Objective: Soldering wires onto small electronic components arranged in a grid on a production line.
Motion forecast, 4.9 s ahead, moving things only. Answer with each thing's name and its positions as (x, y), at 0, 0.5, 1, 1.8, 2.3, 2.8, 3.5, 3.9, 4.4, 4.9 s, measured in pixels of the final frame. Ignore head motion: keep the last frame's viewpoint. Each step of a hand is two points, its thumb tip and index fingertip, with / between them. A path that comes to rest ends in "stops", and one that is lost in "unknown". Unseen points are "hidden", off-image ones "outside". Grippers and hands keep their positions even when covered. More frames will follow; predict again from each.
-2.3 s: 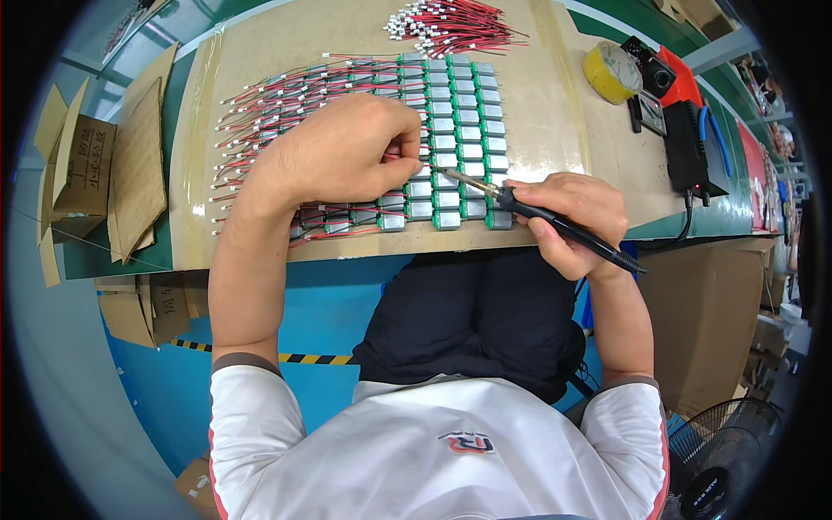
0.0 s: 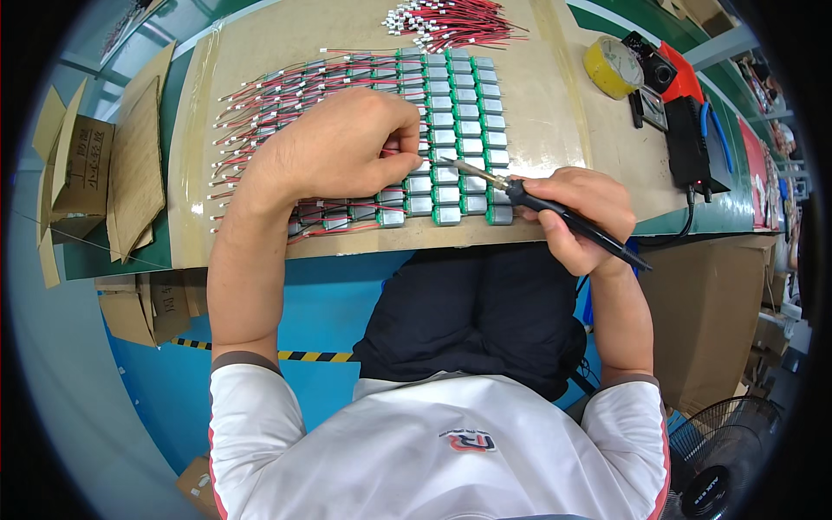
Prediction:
black soldering iron: (542, 205) (542, 206) (548, 198) (628, 124) (595, 110) (588, 97) (579, 100) (583, 111) (584, 132) (577, 118)
right hand: (543, 215)/(531, 184) (540, 213)/(529, 182) (544, 204)/(534, 175) (612, 102)/(617, 80) (578, 102)/(583, 81) (571, 90)/(570, 75) (566, 96)/(567, 85) (568, 109)/(569, 95) (567, 125)/(570, 108) (558, 122)/(568, 107)

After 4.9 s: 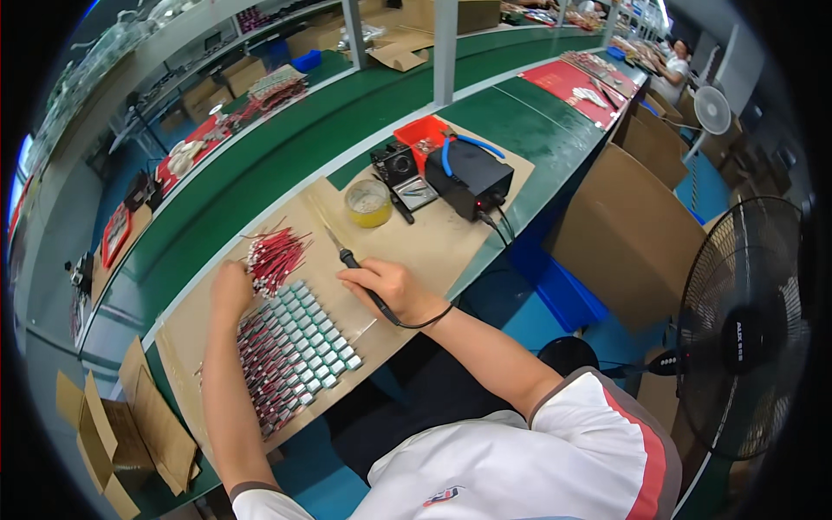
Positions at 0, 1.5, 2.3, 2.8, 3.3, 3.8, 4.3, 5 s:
black soldering iron: (358, 272) (356, 302) (355, 314) (353, 317) (371, 337) stops
red and black wire with white connector: hidden (352, 348) (352, 355) (323, 382) (292, 381) stops
left hand: (250, 276)/(245, 273) (362, 368)/(352, 366) (355, 361)/(352, 353) (334, 365)/(329, 366) (300, 371)/(295, 372) (299, 372)/(293, 374) unknown
right hand: (352, 283)/(345, 274) (352, 332)/(342, 309) (354, 342)/(343, 327) (355, 338)/(337, 326) (372, 345)/(356, 327) (374, 347)/(360, 335) stops

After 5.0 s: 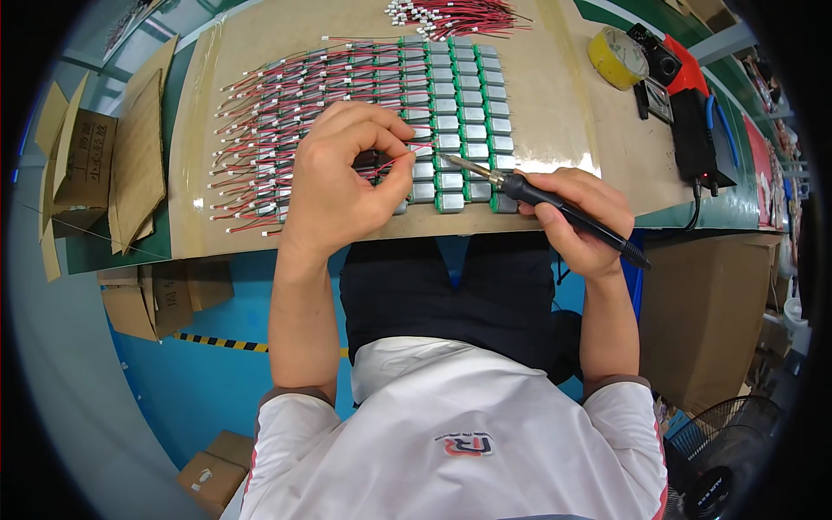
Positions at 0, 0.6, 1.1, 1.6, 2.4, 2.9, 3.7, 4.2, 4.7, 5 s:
black soldering iron: (541, 198) (546, 197) (548, 197) (550, 197) (551, 195) (547, 207) (543, 209) (549, 206) (550, 203) (564, 183)
right hand: (535, 205)/(534, 176) (540, 204)/(537, 173) (542, 202)/(539, 172) (544, 201)/(539, 172) (547, 199)/(545, 170) (544, 213)/(539, 185) (540, 217)/(533, 187) (545, 216)/(539, 183) (546, 210)/(542, 181) (561, 187)/(558, 157)

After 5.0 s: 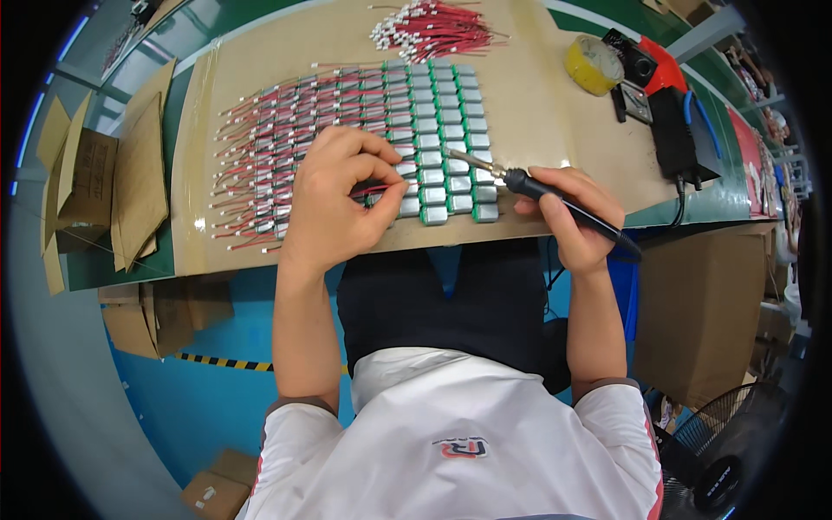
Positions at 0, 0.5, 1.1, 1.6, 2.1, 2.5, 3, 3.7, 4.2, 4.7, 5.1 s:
black soldering iron: (542, 191) (615, 119) (561, 120) (554, 124) (562, 120) (546, 128) (517, 154) (535, 177) (527, 219) stops
red and black wire with white connector: hidden hidden hidden hidden hidden (471, 159) (458, 174) (383, 212) (384, 207) stops
left hand: (393, 187)/(385, 183) (395, 189)/(389, 184) (398, 196)/(390, 175) (398, 44)/(390, 40) (391, 75)/(382, 72) (436, 188)/(433, 171) (454, 191)/(460, 178) (416, 196)/(414, 191) (408, 184)/(406, 183) stops
right hand: (539, 195)/(535, 167) (597, 100)/(602, 76) (540, 127)/(541, 107) (532, 127)/(535, 107) (532, 129)/(537, 106) (510, 149)/(521, 111) (481, 177)/(484, 134) (513, 196)/(516, 145) (512, 226)/(519, 192) stops

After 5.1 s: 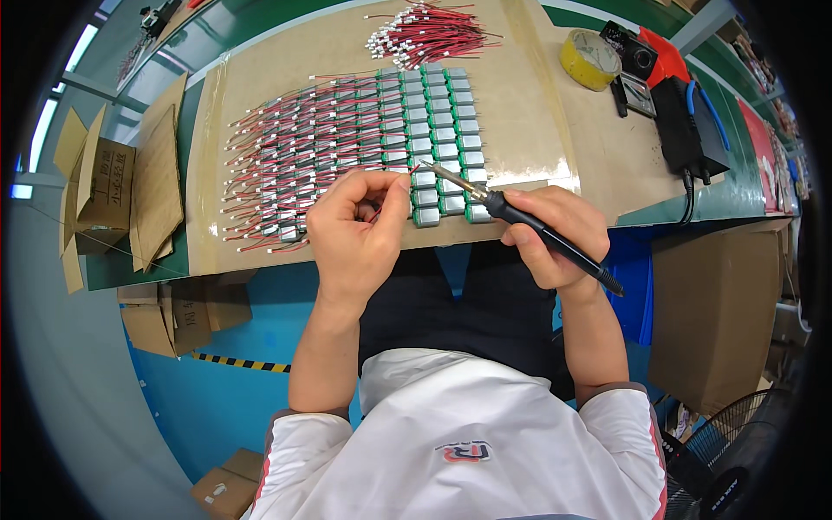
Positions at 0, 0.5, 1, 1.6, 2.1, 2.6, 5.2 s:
black soldering iron: (519, 218) (517, 217) (503, 175) (500, 180) (501, 182) (544, 186) (520, 216)
red and black wire with white connector: (378, 204) (376, 203) (439, 194) (441, 207) (444, 209) (364, 208) hidden
left hand: (402, 182)/(400, 182) (399, 181)/(399, 178) (429, 203)/(428, 195) (433, 207)/(432, 203) (438, 221)/(438, 207) (390, 193)/(384, 191) unknown
right hand: (507, 225)/(509, 193) (506, 223)/(507, 192) (465, 204)/(470, 148) (460, 204)/(464, 156) (462, 208)/(465, 161) (533, 198)/(529, 152) (510, 228)/(505, 200)

